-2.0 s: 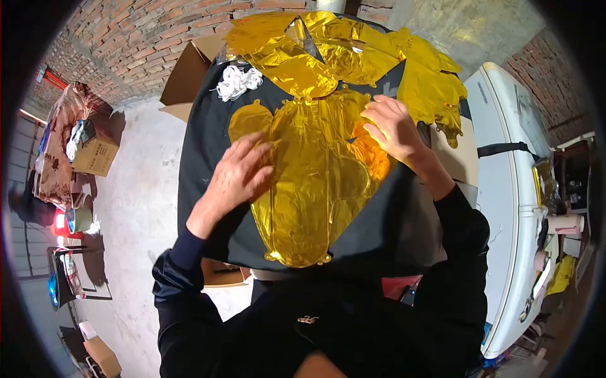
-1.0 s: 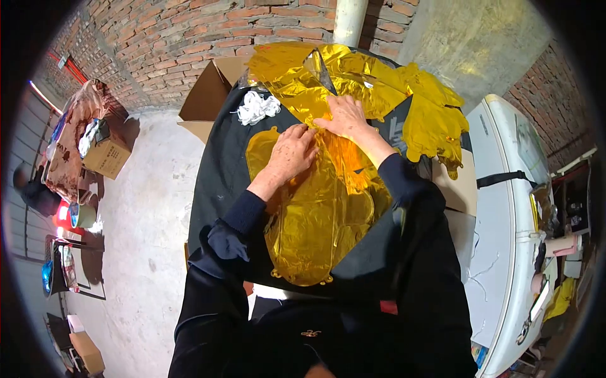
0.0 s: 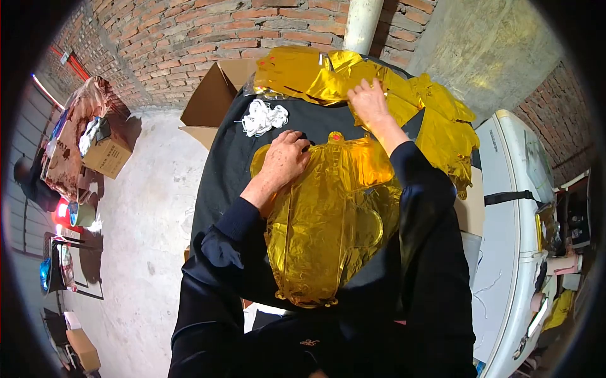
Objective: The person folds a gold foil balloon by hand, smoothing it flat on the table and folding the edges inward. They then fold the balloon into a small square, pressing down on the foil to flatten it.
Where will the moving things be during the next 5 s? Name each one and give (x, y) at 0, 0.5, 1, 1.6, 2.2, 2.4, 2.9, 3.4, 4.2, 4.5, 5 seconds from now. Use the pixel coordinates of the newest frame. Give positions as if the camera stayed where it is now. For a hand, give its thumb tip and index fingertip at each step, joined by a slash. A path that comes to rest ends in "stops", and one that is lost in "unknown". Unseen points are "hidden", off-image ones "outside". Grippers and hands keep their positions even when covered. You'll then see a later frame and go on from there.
gold foil balloon: (320, 213) (325, 213) (325, 215) (329, 219) (328, 223) (327, 225) (327, 226) (329, 226) (326, 223) stops
crumpled gold foil balloon with silver edge: (348, 83) (363, 92) stops
left hand: (308, 155)/(307, 143) (331, 180)/(332, 152) (337, 190)/(335, 160) (328, 238)/(331, 204) (322, 260)/(322, 227) (324, 260)/(325, 227) (329, 260)/(333, 228) (331, 252)/(326, 218) unknown
right hand: (353, 96)/(353, 91) (384, 143)/(389, 138) (378, 155)/(388, 153) (386, 156)/(393, 148) (372, 232)/(383, 231) (370, 227)/(380, 226) (352, 225)/(357, 226) (337, 229)/(337, 223) (363, 184)/(365, 168) (352, 165)/(354, 143) (360, 151)/(360, 132)

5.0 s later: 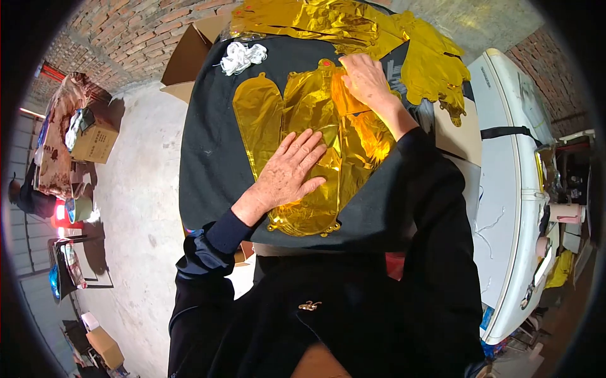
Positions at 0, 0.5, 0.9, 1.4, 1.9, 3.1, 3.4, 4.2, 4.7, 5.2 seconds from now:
right hand: (343, 77)/(342, 59) (370, 78)/(373, 67) (367, 76)/(374, 74) (347, 33)/(335, 44) (337, 86)/(332, 84) (331, 74)/(345, 82) (339, 77)/(355, 81) (346, 89)/(350, 81) (339, 117)/(341, 108) (339, 118)/(336, 109)

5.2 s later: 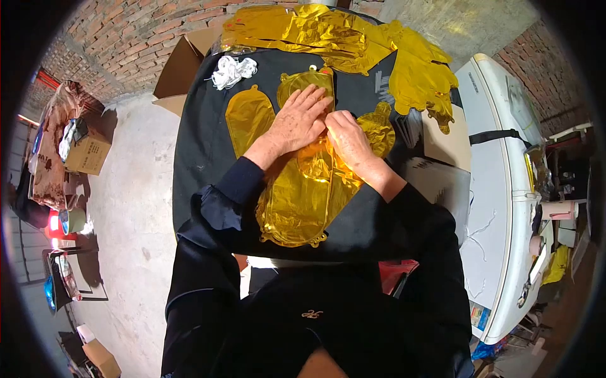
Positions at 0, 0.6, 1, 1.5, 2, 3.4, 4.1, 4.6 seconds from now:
gold foil balloon: (303, 158) (305, 159) (305, 161) (304, 161) (304, 161) (298, 175) (302, 161) (301, 158)
left hand: (319, 120)/(328, 97) (330, 109)/(331, 89) (332, 110)/(327, 84) (324, 101)/(322, 77) (324, 110)/(319, 86) (291, 202)/(305, 174) (314, 259)/(321, 227) (316, 232)/(318, 200)
right hand: (328, 131)/(325, 122) (327, 134)/(325, 128) (326, 137)/(325, 133) (332, 103)/(328, 90) (332, 108)/(330, 89) (336, 247)/(335, 222) (384, 135)/(390, 122) (381, 127)/(389, 116)

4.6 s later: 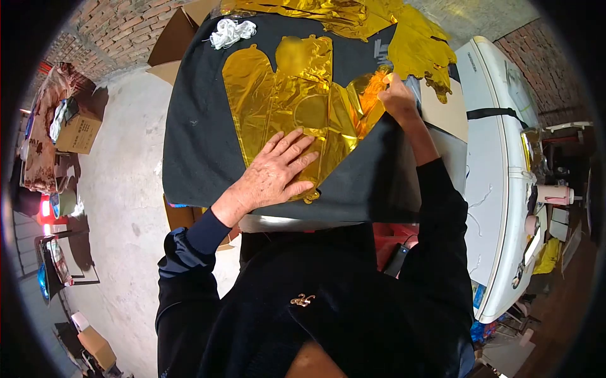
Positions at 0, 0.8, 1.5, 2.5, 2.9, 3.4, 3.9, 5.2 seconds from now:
gold foil balloon: (298, 113) (293, 114) (291, 113) (285, 114) (283, 113) (282, 112) (283, 109) (280, 117)
right hand: (380, 90)/(387, 80) (358, 83)/(357, 75) (339, 119)/(340, 97) (306, 76)/(308, 79) (307, 77)/(307, 79) (322, 76)/(317, 73) (326, 137)/(321, 124) (312, 137)/(310, 119)

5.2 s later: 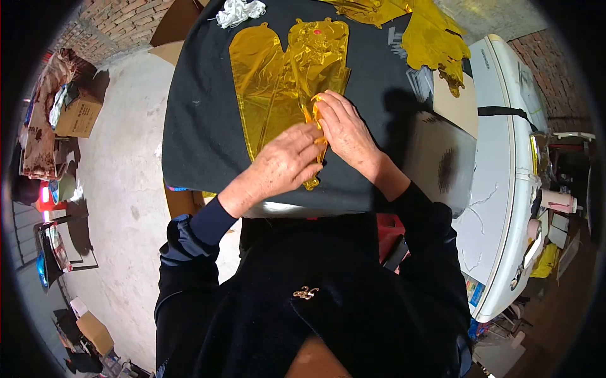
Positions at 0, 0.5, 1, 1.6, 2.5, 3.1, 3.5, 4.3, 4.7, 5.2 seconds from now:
gold foil balloon: (289, 99) (289, 94) (290, 94) (288, 95) (290, 98) (301, 97) (307, 97) (301, 102) stops
left hand: (319, 166)/(324, 145) (316, 185)/(322, 158) (315, 183)/(321, 157) (313, 176)/(319, 147) (244, 103)/(234, 105) (288, 98)/(288, 87) (303, 104)/(308, 88) (300, 80)/(307, 61) (286, 97)/(292, 69) (268, 143)/(257, 137)
right hand: (321, 122)/(319, 103) (323, 128)/(321, 110) (335, 95)/(334, 90) (301, 116)/(293, 92) (302, 117)/(293, 94) (300, 114)/(293, 93) (300, 117)/(296, 96) (311, 120)/(300, 103) (312, 98)/(302, 86) (312, 40)/(326, 28)

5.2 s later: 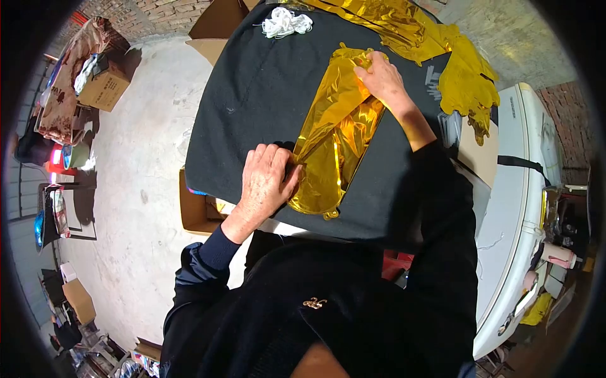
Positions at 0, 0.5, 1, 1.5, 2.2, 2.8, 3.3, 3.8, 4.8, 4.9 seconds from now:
left hand: (296, 167)/(288, 160) (291, 166)/(285, 163) (292, 166)/(286, 162) (291, 166)/(286, 162) (290, 164)/(284, 161) (286, 168)/(285, 158) (298, 171)/(286, 162) (349, 140)/(352, 101) (346, 145)/(346, 110) (347, 145)/(348, 109)
right hand: (354, 68)/(369, 57) (336, 65)/(346, 59) (358, 56)/(375, 51) (349, 59)/(361, 54) (343, 81)/(339, 94) (360, 63)/(366, 66) (359, 66)/(364, 65) (357, 66)/(363, 63) (321, 93)/(315, 65) (322, 87)/(317, 59)

